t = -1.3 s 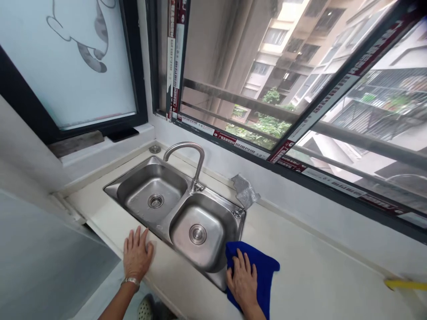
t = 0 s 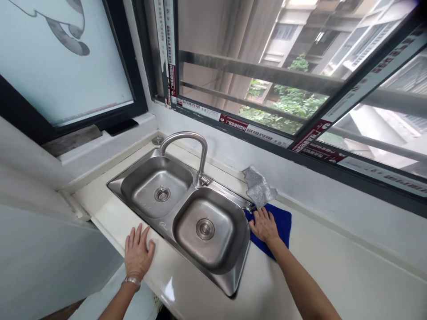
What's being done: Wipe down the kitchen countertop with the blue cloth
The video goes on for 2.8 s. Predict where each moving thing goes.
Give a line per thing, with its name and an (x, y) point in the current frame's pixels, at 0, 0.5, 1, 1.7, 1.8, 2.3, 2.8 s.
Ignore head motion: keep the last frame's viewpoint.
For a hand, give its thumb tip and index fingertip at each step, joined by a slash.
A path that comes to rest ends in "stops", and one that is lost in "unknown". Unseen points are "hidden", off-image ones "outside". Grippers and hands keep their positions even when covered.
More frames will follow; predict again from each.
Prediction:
blue cloth: (273, 228) (268, 244) (260, 278) (220, 300) (205, 294) (214, 304) outside
right hand: (254, 221)/(254, 216) (251, 242)/(249, 234) (241, 285)/(235, 275) (202, 282)/(204, 272) (190, 275)/(192, 262) (199, 295)/(201, 268) outside

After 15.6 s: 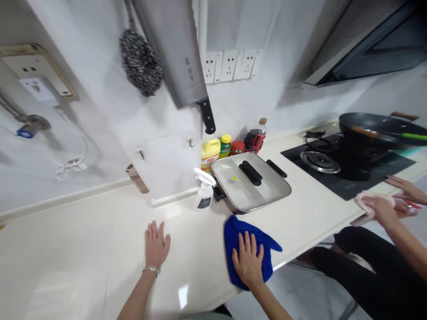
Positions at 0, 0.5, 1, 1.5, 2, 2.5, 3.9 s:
blue cloth: (248, 251) (191, 268) (196, 271) (161, 263) (159, 260) (163, 232) (221, 252)
left hand: (166, 235)/(162, 224) (175, 250)/(173, 235) (183, 240)/(185, 235) (128, 260)/(126, 249) (178, 257)/(175, 240) (180, 236)/(181, 219) (243, 271)/(243, 243)
right hand: (235, 251)/(239, 235) (196, 271)/(192, 250) (294, 310)/(289, 289) (184, 291)/(171, 271) (228, 272)/(221, 260) (233, 264)/(228, 258) (256, 263)/(248, 265)

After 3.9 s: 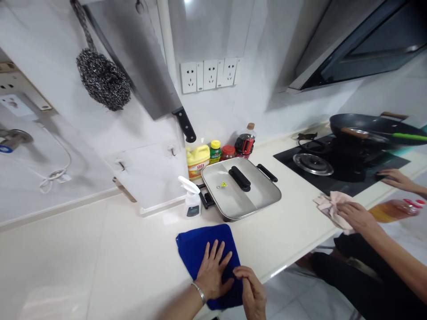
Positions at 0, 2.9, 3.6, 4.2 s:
blue cloth: (210, 264) (102, 219) (106, 271) (161, 298)
left hand: (232, 284)/(232, 254) (124, 214)/(119, 204) (131, 267)/(130, 249) (185, 303)/(186, 276)
right hand: (244, 276)/(236, 279) (198, 285)/(193, 283) (208, 285)/(203, 286) outside

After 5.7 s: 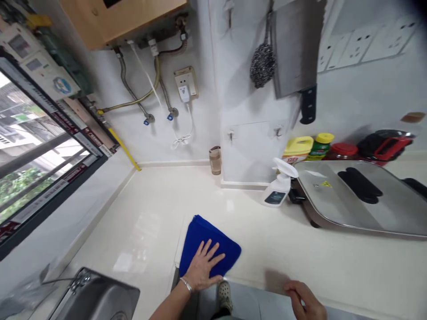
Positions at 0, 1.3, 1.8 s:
blue cloth: (207, 252) (158, 257) (163, 236)
left hand: (220, 280)/(225, 255) (172, 262)/(175, 247) (177, 238)/(178, 226)

